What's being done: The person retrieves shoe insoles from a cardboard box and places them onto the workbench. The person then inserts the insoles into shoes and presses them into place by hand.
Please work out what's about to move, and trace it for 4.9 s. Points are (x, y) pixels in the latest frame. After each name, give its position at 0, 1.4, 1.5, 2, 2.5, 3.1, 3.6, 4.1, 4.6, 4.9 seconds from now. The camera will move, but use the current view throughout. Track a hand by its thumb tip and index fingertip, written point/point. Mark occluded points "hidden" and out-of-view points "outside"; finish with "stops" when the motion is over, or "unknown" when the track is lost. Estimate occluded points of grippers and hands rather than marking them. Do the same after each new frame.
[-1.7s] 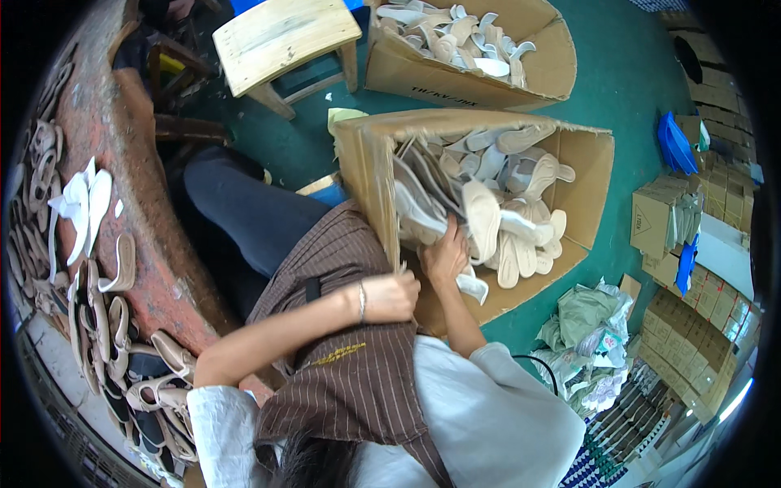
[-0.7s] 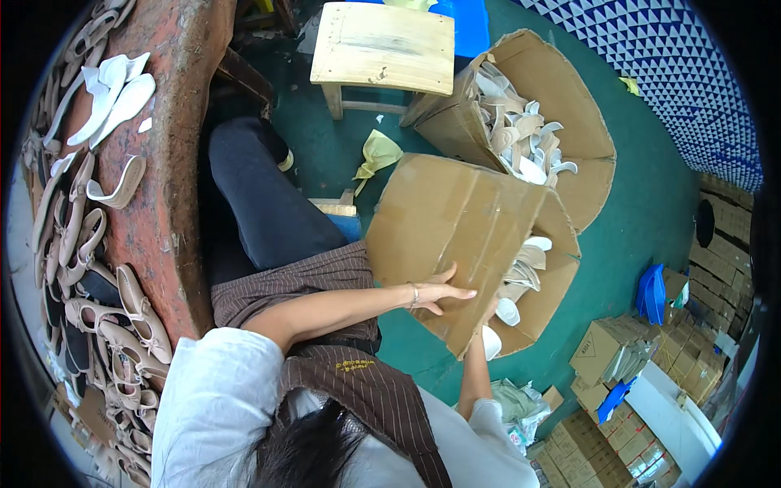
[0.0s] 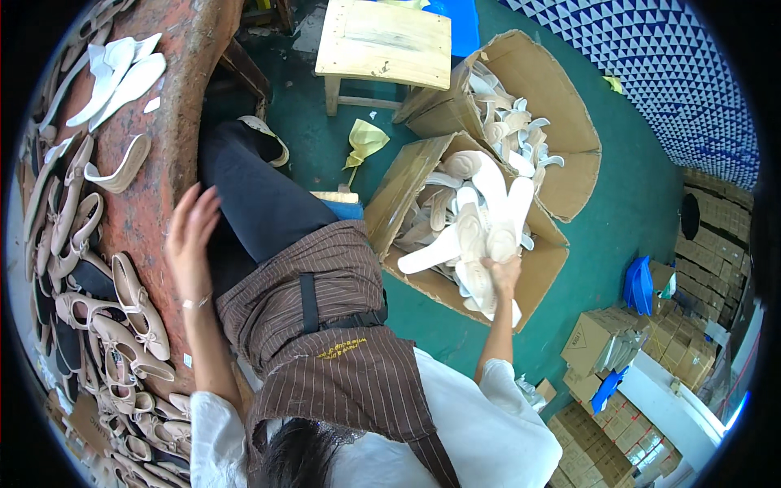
bunch of white and beige insoles: (482, 238) (139, 43) (139, 42) (99, 100) stops
beige strap shoe with bow: hidden (157, 298) (157, 298) (157, 298) (157, 298) (193, 290) (175, 312) (175, 306) stops
beige insole with white underside: hidden hidden hidden (61, 135) (42, 158) (109, 236) (121, 271) (159, 307) (165, 304) (163, 300)
left hand: (195, 207)/(197, 186) (198, 357)/(183, 365) (197, 355)/(183, 362) (195, 355)/(181, 360) (190, 362)/(179, 364) (215, 321)/(204, 318) (186, 358)/(180, 358) (188, 335)/(182, 353) (188, 336)/(184, 345) (188, 343)/(187, 344)
right hand: (483, 259)/(501, 245) (114, 67)/(141, 33) (114, 63)/(136, 33) (63, 140)/(67, 125) unknown

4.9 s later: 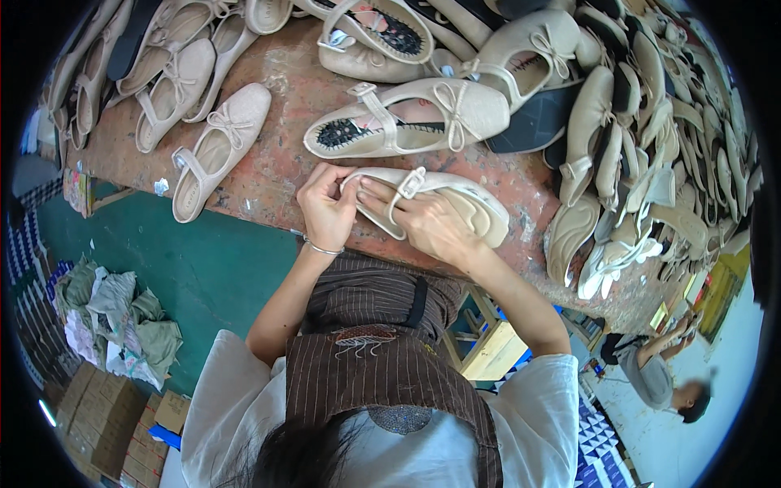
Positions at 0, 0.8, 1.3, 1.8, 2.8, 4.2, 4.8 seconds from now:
beige strap shoe with bow: (417, 201) (456, 205) (453, 202) (458, 198) (198, 121) stops
beige strap shoe with bow: (406, 118) (406, 118) (406, 118) (406, 118) (406, 118) (398, 210) (401, 216)
beige insole with white underside: (437, 207) (452, 251) (456, 213) (466, 206) hidden hidden hidden
beige insole with white underside: (567, 240) (567, 240) (567, 240) (567, 240) (568, 289) (412, 225) (427, 229)
left hand: (354, 177)/(352, 173) (425, 293)/(437, 262) (422, 284)/(432, 254) (419, 282)/(431, 254) (339, 162)/(328, 132) (358, 209)/(335, 182) (338, 191)/(335, 188)
right hand: (405, 219)/(372, 195) (449, 264)/(459, 256) (449, 225)/(467, 197) (455, 206)/(467, 191) (564, 320)/(571, 286) (387, 224)/(381, 217) (390, 240)/(369, 216)

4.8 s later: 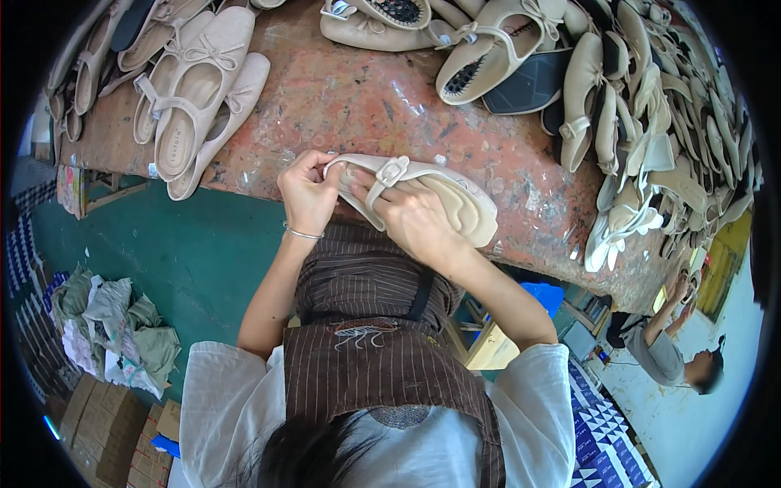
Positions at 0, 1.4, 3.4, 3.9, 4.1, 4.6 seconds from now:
beige strap shoe with bow: (405, 190) (449, 156) (174, 38) stops
beige strap shoe with bow: (500, 46) (500, 46) (500, 46) (446, 119) (405, 180) (377, 178)
beige insole with white underside: (433, 201) (449, 154) hidden hidden hidden hidden
beige insole with white underside: hidden hidden (632, 140) (640, 150) (644, 187) (613, 186)
beige insole with white underside: hidden hidden hidden (574, 175) (571, 172) (491, 164)
beige insole with white underside: hidden hidden hidden (613, 150) (613, 150) (546, 139)
left hand: (340, 165)/(337, 162) (420, 245)/(425, 213) (246, 64)/(238, 33) (364, 116)/(391, 93) (340, 159)/(363, 142) (506, 215)/(549, 173)
right hand: (396, 213)/(373, 190) (449, 172)/(458, 146) (632, 127)/(629, 132) (616, 155)/(624, 153) (619, 182)/(623, 171) (589, 179)/(614, 166)

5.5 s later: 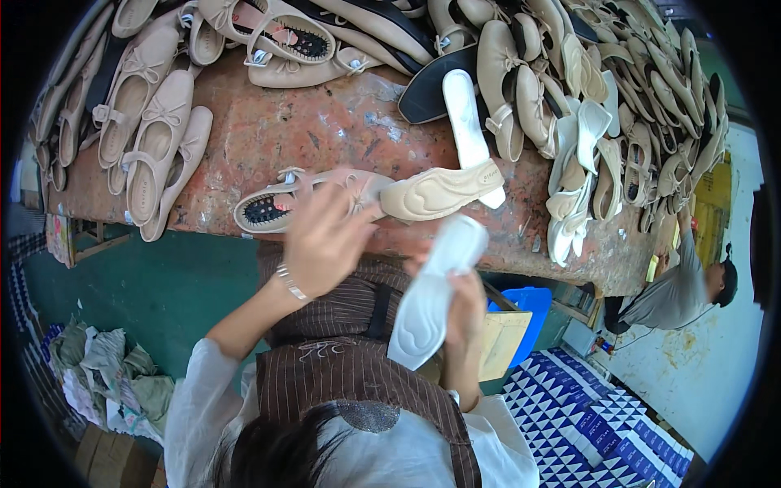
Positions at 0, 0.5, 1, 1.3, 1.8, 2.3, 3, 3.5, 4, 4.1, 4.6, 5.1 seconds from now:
beige strap shoe with bow: (305, 201) (300, 207) (301, 207) (305, 207) (308, 204) (313, 207) (329, 182) (333, 164) (330, 159) (333, 162) (337, 158) (244, 117)
beige insole with white underside: (436, 293) (399, 213) (321, 208) (315, 209) (311, 210) (318, 210) (328, 169) (330, 181) (324, 167) (327, 165) hidden hidden
beige insole with white underside: (442, 192) (442, 192) (442, 192) (442, 192) (442, 192) (442, 192) (442, 192) (442, 192) (442, 192) (442, 192) (442, 192) (414, 189)
left hand: (363, 230)/(371, 207) (270, 234)/(259, 218) (269, 222)/(243, 199) (271, 221)/(246, 199) (269, 215)/(249, 201) (259, 206)/(252, 205) (305, 246)/(295, 253) (345, 264)/(341, 230) (346, 259)/(342, 229) (348, 259)/(345, 227) (343, 255)/(340, 226) (198, 196)/(191, 176)
right hand: (454, 274)/(441, 240) (407, 236)/(403, 209) (319, 221)/(309, 211) (320, 218)/(307, 212) (305, 211)/(295, 205) (310, 222)/(287, 216) (349, 144)/(365, 111) (333, 207)/(324, 174) (330, 188)/(326, 150) (332, 203)/(327, 165) (328, 166)/(331, 162) (434, 208)/(436, 180)

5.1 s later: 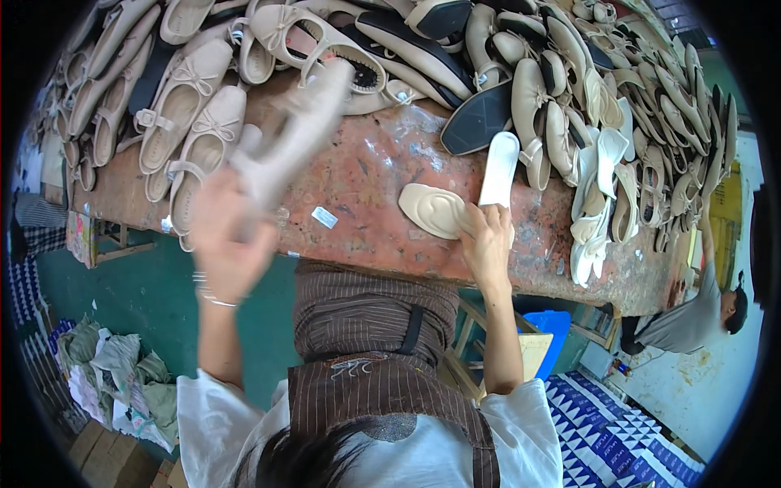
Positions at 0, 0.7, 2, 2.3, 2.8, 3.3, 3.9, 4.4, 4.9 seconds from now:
beige strap shoe with bow: (287, 140) (145, 102) stops
beige strap shoe with bow: (317, 46) (317, 46) (352, 230) (355, 226) (350, 224) (355, 226) (354, 226) (385, 210) (382, 192)
beige insole with white underside: (449, 215) (579, 269) (439, 241) (381, 233) (369, 230) (373, 232) (378, 229) (391, 197) (385, 215)
beige insole with white underside: (498, 181) (411, 180) (451, 202) stops
left hand: (247, 216)/(242, 196) (422, 171)/(421, 167) (302, 230)/(283, 202) (317, 237)/(291, 207) (319, 227)/(297, 208) (306, 211)/(302, 212) (295, 208)/(293, 213) (355, 268)/(342, 275) (387, 270)/(382, 235)
right hand: (465, 231)/(468, 205) (575, 291)/(579, 262) (439, 255)/(436, 223) (373, 245)/(363, 233) (347, 229)/(339, 222) (355, 238)/(336, 222) (350, 243)/(319, 221) (411, 167)/(433, 139) (380, 243)/(379, 212)

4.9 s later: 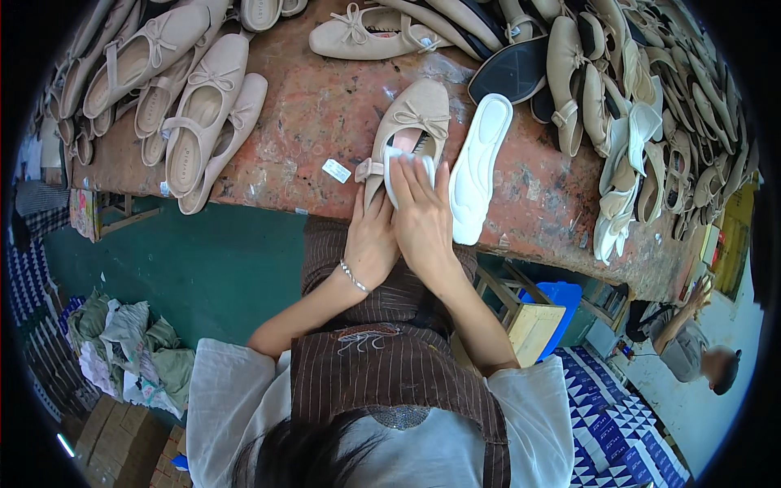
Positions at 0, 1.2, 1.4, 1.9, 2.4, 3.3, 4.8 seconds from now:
beige strap shoe with bow: (406, 144) (408, 136) (381, 110) (155, 54) stops
beige strap shoe with bow: (372, 34) (372, 34) (372, 34) (372, 34) (353, 88) (475, 149) (395, 178)
beige insole with white underside: (478, 167) (478, 167) (472, 169) (475, 179) (500, 205) (499, 245) (411, 185)
left hand: (407, 227)/(404, 190) (406, 223)/(404, 190) (367, 184)/(359, 172) (301, 23)/(295, 6) (389, 110)/(402, 95) (319, 68)/(331, 60) (360, 182)/(326, 150)
right hand: (403, 197)/(403, 165) (406, 137)/(404, 139) (487, 166)/(495, 149) (476, 180)/(475, 162) (514, 202)/(495, 172) (518, 220)/(485, 212) (399, 192)/(395, 182)

